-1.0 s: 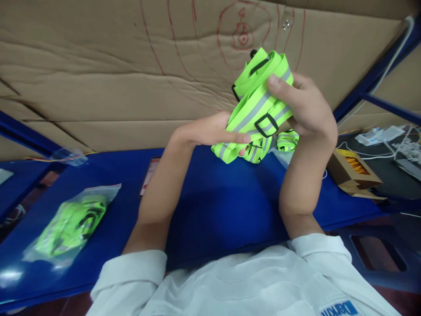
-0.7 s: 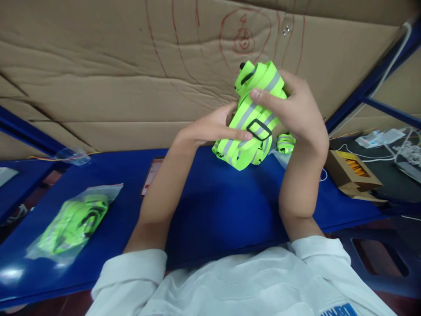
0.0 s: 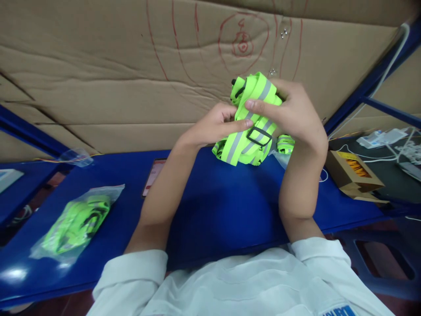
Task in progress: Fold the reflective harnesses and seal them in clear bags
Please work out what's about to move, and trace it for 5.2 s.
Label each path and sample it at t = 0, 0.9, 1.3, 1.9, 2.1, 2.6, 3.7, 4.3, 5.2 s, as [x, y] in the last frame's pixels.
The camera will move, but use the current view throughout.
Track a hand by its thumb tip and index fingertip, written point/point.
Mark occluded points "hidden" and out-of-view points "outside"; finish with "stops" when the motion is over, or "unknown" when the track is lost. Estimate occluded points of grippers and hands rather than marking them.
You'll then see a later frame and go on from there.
neon green reflective harness: [250, 118] [251, 120] [249, 134] [252, 120] [249, 119] [250, 114] [243, 122] [255, 118] [246, 108]
left hand: [257, 125]/[247, 128] [248, 102]/[249, 123] [242, 113]/[242, 124] unknown
right hand: [243, 102]/[251, 107] [249, 91]/[252, 102] [246, 96]/[254, 112] [251, 85]/[260, 104] [249, 86]/[260, 106] [252, 87]/[256, 103] [242, 91]/[248, 109] [262, 80]/[256, 102] [251, 87]/[245, 99]

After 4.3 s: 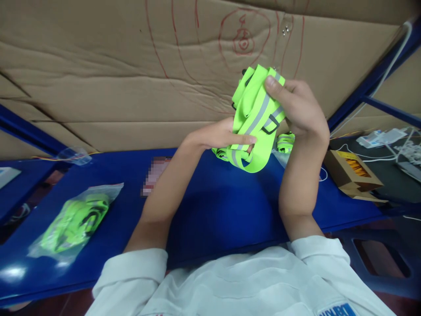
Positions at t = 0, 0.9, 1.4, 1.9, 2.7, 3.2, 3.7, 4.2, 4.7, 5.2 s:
neon green reflective harness: [257, 116] [247, 106] [231, 104] [223, 96] [243, 78] [244, 83] [229, 133] [240, 178] [234, 197] [237, 212]
left hand: [261, 147]/[258, 144] [250, 143]/[246, 149] [238, 135]/[230, 140] [239, 119]/[230, 125] unknown
right hand: [264, 77]/[257, 100] [252, 84]/[246, 97] [238, 79]/[226, 98] [221, 104]/[217, 86] [250, 59]/[259, 78] [238, 82]/[255, 75] [227, 142]/[227, 116] [238, 182]/[241, 157] [235, 202]/[232, 185] [246, 218]/[229, 190]

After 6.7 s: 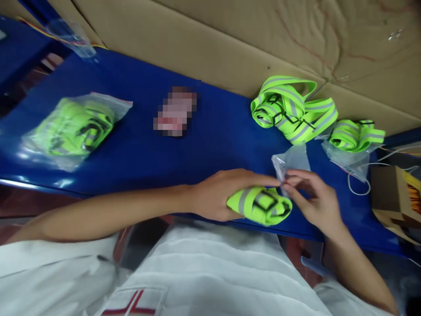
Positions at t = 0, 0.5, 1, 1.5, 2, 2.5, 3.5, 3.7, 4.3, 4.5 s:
neon green reflective harness: [262, 205] [266, 221] [258, 212] [257, 179] [246, 167] [253, 168] [256, 174] stops
clear zip bag: [291, 165] [268, 167] [273, 167] [280, 190] [286, 170] [281, 159] [286, 126] [281, 122] [293, 122] [292, 124]
left hand: [254, 217]/[277, 193] [260, 223]/[274, 226] [249, 196]/[265, 202] [242, 172]/[261, 169] [230, 168]/[252, 159] [258, 179]/[258, 157] [256, 179]/[261, 168] [257, 177]/[261, 169] [252, 172]/[265, 169] [250, 173]/[263, 171]
right hand: [284, 190]/[286, 174] [267, 194]/[263, 180] [276, 185]/[280, 179] [273, 181]/[280, 177] [266, 186]/[260, 179] [265, 193]/[265, 193] [288, 179]/[279, 173] [281, 201]/[278, 181] [285, 182]/[276, 174] [271, 186]/[278, 176]

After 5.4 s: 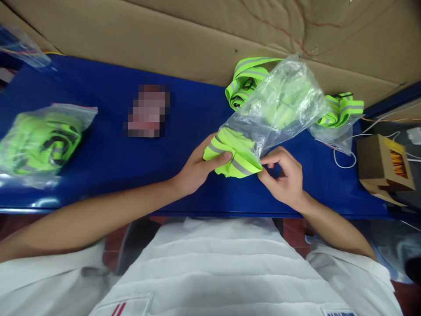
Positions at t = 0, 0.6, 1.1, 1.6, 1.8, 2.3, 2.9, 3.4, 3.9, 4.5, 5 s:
neon green reflective harness: [233, 154] [235, 158] [235, 158] [238, 159] [240, 162] [236, 159] [239, 157] [244, 161] [242, 156] [238, 159] [239, 153]
clear zip bag: [276, 107] [268, 113] [252, 125] [244, 121] [250, 124] [251, 122] [259, 136] [246, 134] [232, 130] [230, 133] [232, 142]
left hand: [234, 153]/[232, 139] [238, 164]/[235, 145] [238, 161]/[227, 154] [239, 165]/[229, 151] [242, 177]/[234, 152] [240, 167]/[231, 148] [237, 153]/[230, 152] [239, 167]/[228, 166] [231, 166]/[232, 168] [239, 175]/[228, 170] [236, 180]/[237, 162]
right hand: [260, 166]/[261, 166] [251, 167]/[259, 166] [253, 164]/[252, 157] [244, 168]/[257, 151] [241, 174]/[261, 154] [249, 167]/[255, 161] [233, 179]/[247, 156] [233, 180]/[240, 151] [243, 175]/[245, 157] [238, 182]/[249, 156] [247, 160]/[264, 154]

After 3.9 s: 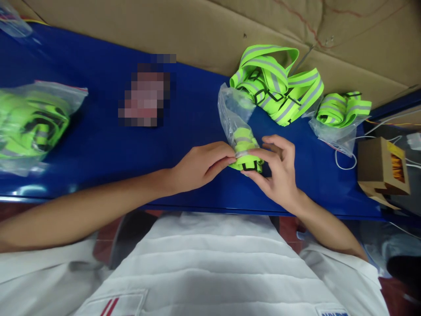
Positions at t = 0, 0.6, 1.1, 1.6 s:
neon green reflective harness: [245, 151] [241, 155] [241, 149] [237, 153]
clear zip bag: [237, 123] [234, 126] [235, 136] [233, 139]
left hand: [233, 161]/[234, 163] [241, 171]/[229, 165] [237, 176]/[240, 157] [230, 164]/[250, 150]
right hand: [244, 171]/[249, 153] [239, 179]/[253, 152] [250, 156]/[267, 151] [238, 173]/[254, 140]

